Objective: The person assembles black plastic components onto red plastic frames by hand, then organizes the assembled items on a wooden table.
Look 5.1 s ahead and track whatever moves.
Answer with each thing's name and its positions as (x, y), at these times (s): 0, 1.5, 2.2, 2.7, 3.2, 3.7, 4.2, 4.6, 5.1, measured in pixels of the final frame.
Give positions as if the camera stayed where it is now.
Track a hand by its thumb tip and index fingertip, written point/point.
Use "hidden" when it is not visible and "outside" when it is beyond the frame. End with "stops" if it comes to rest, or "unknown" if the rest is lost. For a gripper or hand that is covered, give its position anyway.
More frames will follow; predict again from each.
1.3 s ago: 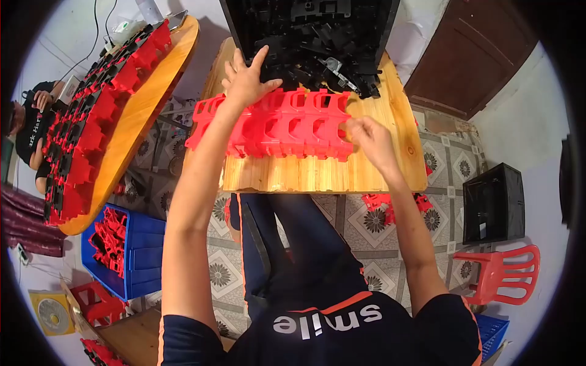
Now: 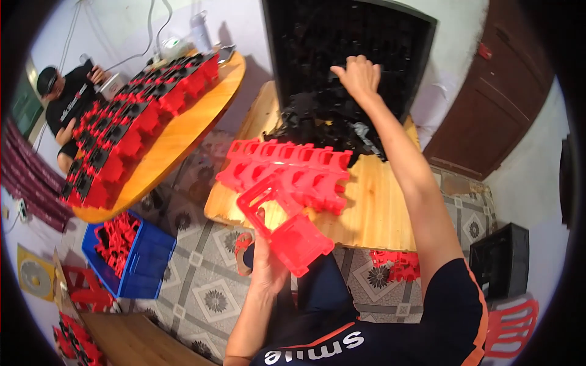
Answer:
red plastic frame: (286, 224) (229, 254) (224, 250) (180, 249) (114, 285) (122, 300) (74, 254) (65, 216) (79, 191)
black plastic base plate: hidden (229, 257) (226, 281) (171, 267) (101, 301) (112, 307) (62, 262) (54, 225) (64, 190)
red and black assembled toy body: hidden hidden (86, 193) (86, 193) (86, 193) (77, 179) (78, 157) (78, 160) (68, 174)
left hand: (258, 233)/(266, 209) (233, 253)/(221, 221) (220, 255)/(200, 231) (220, 269)/(182, 244) (127, 289)/(120, 281) (132, 301)/(129, 301) (76, 256)/(74, 254) (59, 215)/(62, 209) (68, 182)/(73, 178)
right hand: (337, 69)/(352, 63) (248, 253)/(241, 228) (228, 256)/(221, 218) (222, 281)/(210, 232) (71, 207)/(59, 177) (69, 198)/(65, 183) (70, 168)/(71, 155) (68, 168)/(74, 154) (54, 156)/(61, 147)

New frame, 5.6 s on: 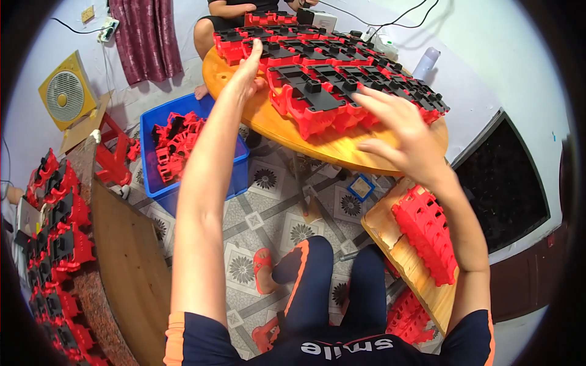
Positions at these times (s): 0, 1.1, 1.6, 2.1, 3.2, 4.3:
red plastic frame: (273, 62) (200, 59) (239, 68) stops
black plastic base plate: (275, 49) (198, 32) (239, 49) stops
red plastic frame: (441, 267) (441, 267) (450, 263) (465, 278) (415, 298) (413, 286)
black plastic base plate: hidden hidden hidden hidden (443, 281) (431, 290)
left hand: (261, 39)/(265, 49) (180, 41)/(187, 53) (444, 265)/(456, 251) (453, 285)/(456, 249) (414, 299)/(412, 274) (419, 297)/(400, 254)
right hand: (364, 148)/(361, 95) (387, 274)/(393, 260) (442, 277)/(446, 272) (452, 305)/(456, 300) (446, 303)/(453, 297) (431, 302)/(439, 301)

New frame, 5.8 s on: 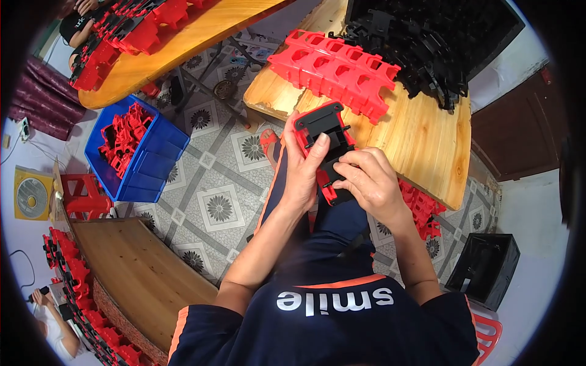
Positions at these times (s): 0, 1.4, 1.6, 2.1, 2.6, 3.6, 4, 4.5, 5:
red plastic frame: (313, 156) (94, 92) (115, 73) (118, 67) (113, 69) stops
black plastic base plate: (330, 151) (80, 86) (100, 63) (107, 56) (98, 59) stops
red plastic frame: (378, 89) (378, 89) (378, 89) (378, 89) (378, 88) (350, 154) (341, 165) (329, 162) (324, 158)
black plastic base plate: hidden hidden hidden hidden hidden (445, 48) (385, 123) (384, 128) (349, 156)
left hand: (326, 136)/(300, 112) (88, 77)/(90, 73) (102, 58)/(105, 58) (107, 54)/(112, 53) (362, 102)/(368, 82) (335, 157)/(329, 129) (327, 167)/(317, 142) (318, 166)/(297, 133) (329, 162)/(311, 127)
right hand: (338, 189)/(341, 166) (264, 149)/(259, 104) (268, 147)/(261, 121) (295, 150)/(290, 132) (377, 112)/(377, 105) (444, 41)/(452, 43) (421, 132)/(416, 133) (388, 125)/(394, 120) (363, 184)/(355, 170)

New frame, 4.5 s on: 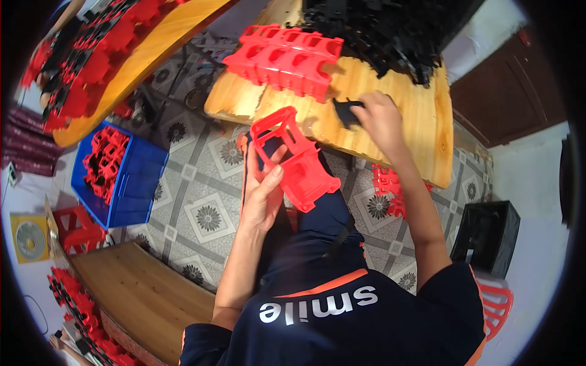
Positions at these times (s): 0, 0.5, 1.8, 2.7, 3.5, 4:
red plastic frame: (295, 160) (288, 158) (277, 148) (274, 139) (163, 122) (98, 323)
black plastic base plate: (353, 113) (314, 152) (298, 140) (292, 159) (185, 96) (92, 317)
left hand: (281, 167)/(260, 136) (291, 162)/(272, 127) (291, 134)/(259, 112) (272, 134)/(253, 114) (203, 119)/(121, 122) (90, 305)/(90, 309)
right hand: (355, 110)/(361, 103) (330, 180)/(317, 167) (306, 169)/(305, 148) (285, 129)/(286, 104) (219, 122)/(216, 73) (210, 216)/(189, 199)

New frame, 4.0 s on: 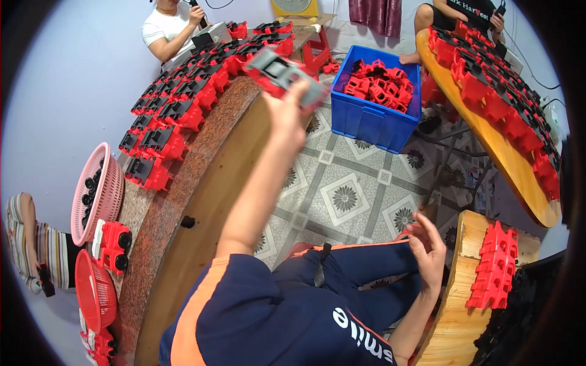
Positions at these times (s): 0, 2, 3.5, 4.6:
red plastic frame: (488, 295) (488, 295) (447, 312) (451, 300)
black plastic base plate: hidden hidden (472, 356) (461, 316)
left hand: (303, 80)/(291, 76) (462, 196)/(480, 171) (458, 309)/(467, 279) (461, 312)/(474, 280)
right hand: (410, 238)/(417, 215) (445, 294)/(453, 296) (467, 365)/(472, 358) (467, 320)/(479, 319)

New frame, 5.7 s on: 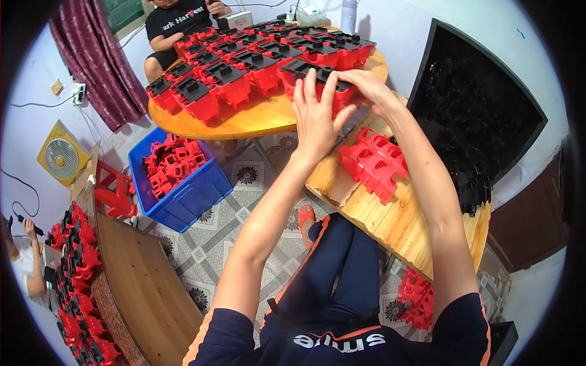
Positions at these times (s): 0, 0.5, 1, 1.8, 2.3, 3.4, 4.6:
red plastic frame: (167, 99) (167, 99) (177, 99) (178, 77) (159, 78) (159, 78) hidden
black plastic base plate: (159, 87) (159, 87) (174, 81) (174, 63) (151, 69) (151, 69) hidden
red plastic frame: (201, 105) (201, 105) (201, 105) (201, 105) (185, 104) (168, 85) (168, 85)
black plastic base plate: (191, 90) (191, 90) (191, 90) (191, 90) (177, 93) (161, 75) (161, 75)
red and black assembled toy body: (229, 82) (229, 82) (229, 82) (229, 82) (229, 82) (164, 110) (155, 98)
left hand: (350, 109)/(335, 75) (301, 97)/(274, 69) (183, 72)/(183, 65) (167, 48)/(165, 42) (198, 113)/(181, 96) (177, 121)/(161, 110) (166, 102)/(143, 93)
right hand: (340, 72)/(335, 75) (349, 101)/(365, 71) (365, 126)/(378, 98) (418, 170)/(432, 149) (422, 169)/(440, 148) (410, 181)/(420, 157) (230, 69)/(232, 44)

